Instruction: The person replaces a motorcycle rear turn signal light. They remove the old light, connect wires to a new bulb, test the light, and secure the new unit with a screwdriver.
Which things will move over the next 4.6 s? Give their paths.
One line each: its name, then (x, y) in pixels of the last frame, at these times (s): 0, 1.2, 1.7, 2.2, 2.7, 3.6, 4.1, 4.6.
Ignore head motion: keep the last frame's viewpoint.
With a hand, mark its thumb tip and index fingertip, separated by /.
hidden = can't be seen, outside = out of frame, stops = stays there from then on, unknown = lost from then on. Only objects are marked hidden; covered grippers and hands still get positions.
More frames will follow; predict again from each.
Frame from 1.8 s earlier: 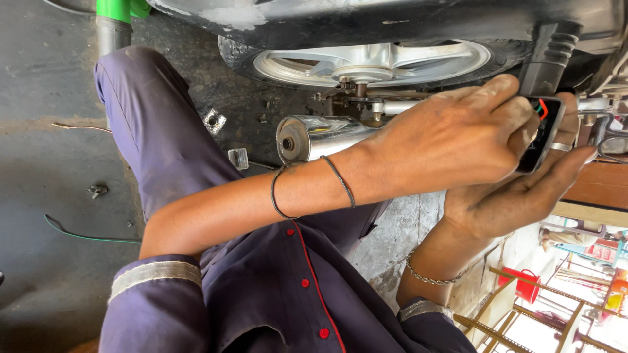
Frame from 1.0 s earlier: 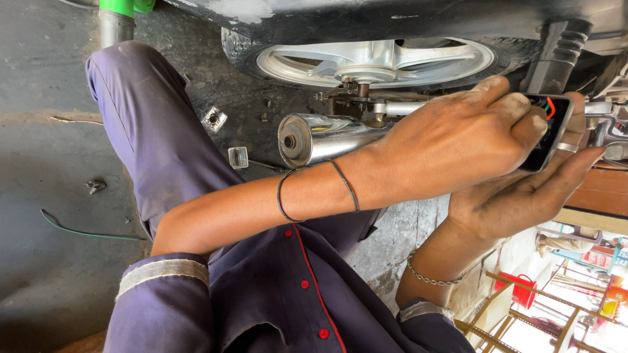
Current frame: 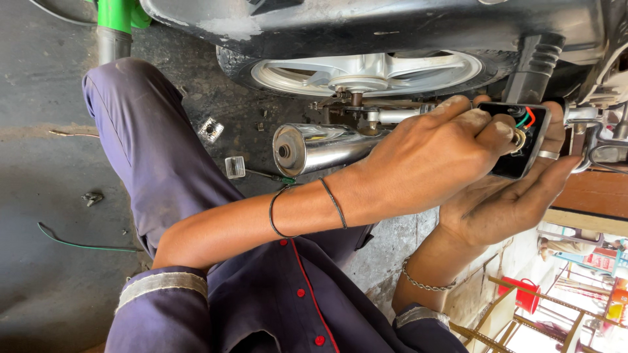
orange indicator bulb: hidden hidden (500, 128) (488, 138) stops
square chrome reflector: (210, 129) (210, 129) (210, 129) (210, 129) (210, 129) (237, 133) (346, 157) (384, 168)
left hand: (480, 161)/(493, 133) (503, 158)/(525, 136) (491, 156)/(512, 125) (310, 112)/(296, 113) (204, 125)/(204, 121) (236, 137)/(225, 136) (305, 168)/(298, 136) (334, 205)/(325, 141)
right hand: (584, 162)/(550, 112) (579, 168)/(551, 116) (578, 165)/(544, 112) (549, 162)/(531, 120) (549, 169)/(522, 119) (427, 172)/(415, 153) (327, 202)/(344, 146) (350, 193)/(354, 151)

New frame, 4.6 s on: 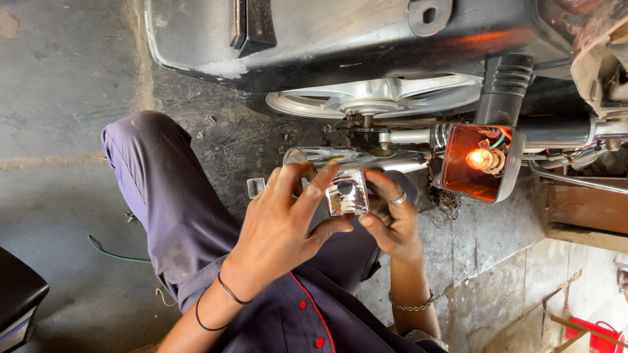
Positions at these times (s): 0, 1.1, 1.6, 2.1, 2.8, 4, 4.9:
square chrome reflector: (346, 192) (471, 161) (477, 162) (473, 162) (470, 163) (446, 158) (446, 158)
clear plastic indicator lens: (255, 187) (255, 187) (255, 187) (255, 187) (255, 187) hidden (235, 151)
left hand: (344, 227)/(332, 163) (450, 222)/(457, 130) (437, 220)/(471, 132) (432, 218)/(463, 134) (431, 185)/(440, 142) (269, 192)/(259, 168) (251, 161)/(226, 125)
right hand: (364, 215)/(369, 172) (405, 214)/(400, 202) (424, 207)/(414, 192) (477, 193)/(508, 161) (482, 188)/(516, 154) (518, 196)/(518, 136) (497, 192)/(483, 143)

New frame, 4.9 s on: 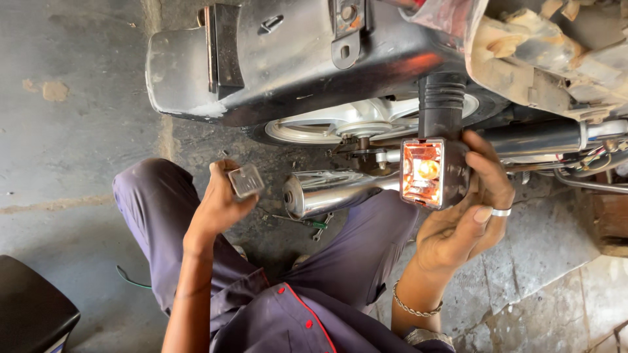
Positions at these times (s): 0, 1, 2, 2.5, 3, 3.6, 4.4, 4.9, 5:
clear plastic indicator lens: (246, 180) (349, 178) (363, 169) (367, 169) (379, 171) (381, 173) (340, 162) (315, 153) (312, 150)
left hand: (262, 189)/(238, 157) (350, 211)/(344, 128) (371, 210)/(340, 109) (368, 213)/(340, 111) (375, 215)/(351, 118) (379, 216)/(376, 121) (378, 194)/(351, 75) (354, 192)/(345, 63) (363, 189)/(357, 75)
right hand: (491, 204)/(474, 155) (471, 202)/(455, 159) (460, 207)/(443, 161) (456, 208)/(440, 162) (451, 209)/(438, 162) (436, 206)/(434, 161) (400, 238)/(422, 161) (354, 220)/(348, 144) (401, 206)/(386, 144)

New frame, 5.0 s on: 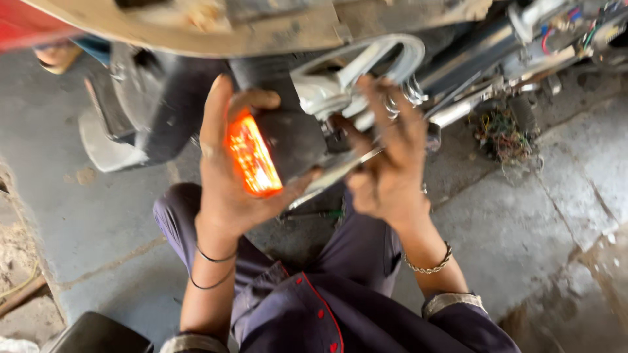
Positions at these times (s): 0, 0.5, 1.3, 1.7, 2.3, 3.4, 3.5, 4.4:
clear plastic indicator lens: (253, 154) (134, 181) (176, 189) (195, 182) (178, 185) (199, 207) (203, 206) (227, 176)
green-handled screwdriver: (327, 214) (327, 214) (311, 218) (337, 219) (376, 107) (368, 103) (371, 104) (370, 91)
left hand: (321, 171)/(227, 76) (221, 206)/(122, 139) (266, 190)/(152, 131) (274, 190)/(175, 130) (256, 202)/(147, 150) (272, 215)/(171, 170) (277, 215)/(177, 169) (288, 189)/(212, 153)
right hand: (352, 177)/(332, 119) (382, 225)/(381, 223) (313, 212)/(313, 207) (339, 223)/(328, 213) (388, 117)/(392, 102) (398, 119)/(391, 93) (401, 116)/(400, 93) (405, 73)/(400, 75)

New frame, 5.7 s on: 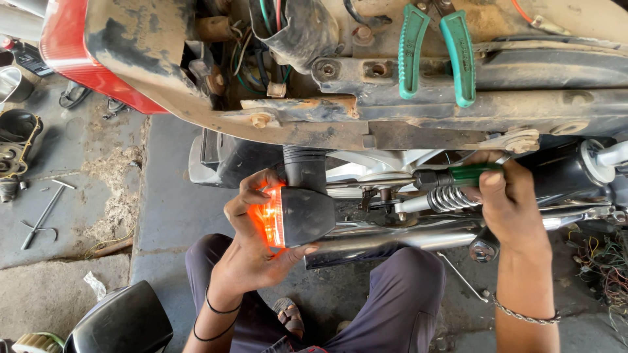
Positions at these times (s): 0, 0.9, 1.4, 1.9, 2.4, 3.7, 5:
clear plastic indicator lens: (269, 216) (267, 221) (263, 219) (265, 222) (264, 222) (263, 220) (341, 150)
green-handled screwdriver: (424, 179) (420, 179) (414, 181) (419, 186) (416, 187) (411, 181) hidden
left hand: (315, 249)/(262, 198) (310, 250)/(260, 201) (310, 250)/(258, 200) (310, 252)/(258, 202) (309, 254)/(257, 200) (313, 241)/(275, 158) (381, 177)/(348, 137)
right hand: (491, 172)/(473, 167) (485, 170)/(465, 167) (474, 165)/(456, 175) (470, 205)/(467, 175) (458, 202)/(461, 180) (450, 183)/(445, 167) unknown

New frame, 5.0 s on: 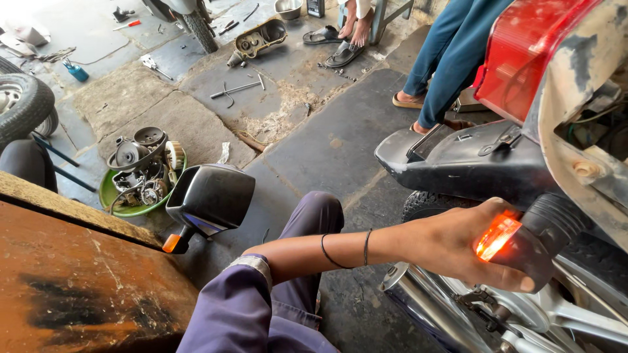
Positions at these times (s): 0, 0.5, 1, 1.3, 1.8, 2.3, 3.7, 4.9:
clear plastic indicator lens: (498, 236) (500, 238) (484, 240) (447, 236) (425, 233) (423, 230) (414, 228) (409, 227)
green-handled screwdriver: hidden hidden (604, 318) (568, 331) (543, 316) (546, 314) (539, 322) (524, 321)
left hand: (524, 291)/(509, 232) (529, 290)/(516, 226) (506, 290)/(504, 220) (472, 292)/(486, 241) (456, 275)/(465, 223) (451, 277)/(465, 220) (443, 274)/(453, 214) (437, 276)/(450, 217)

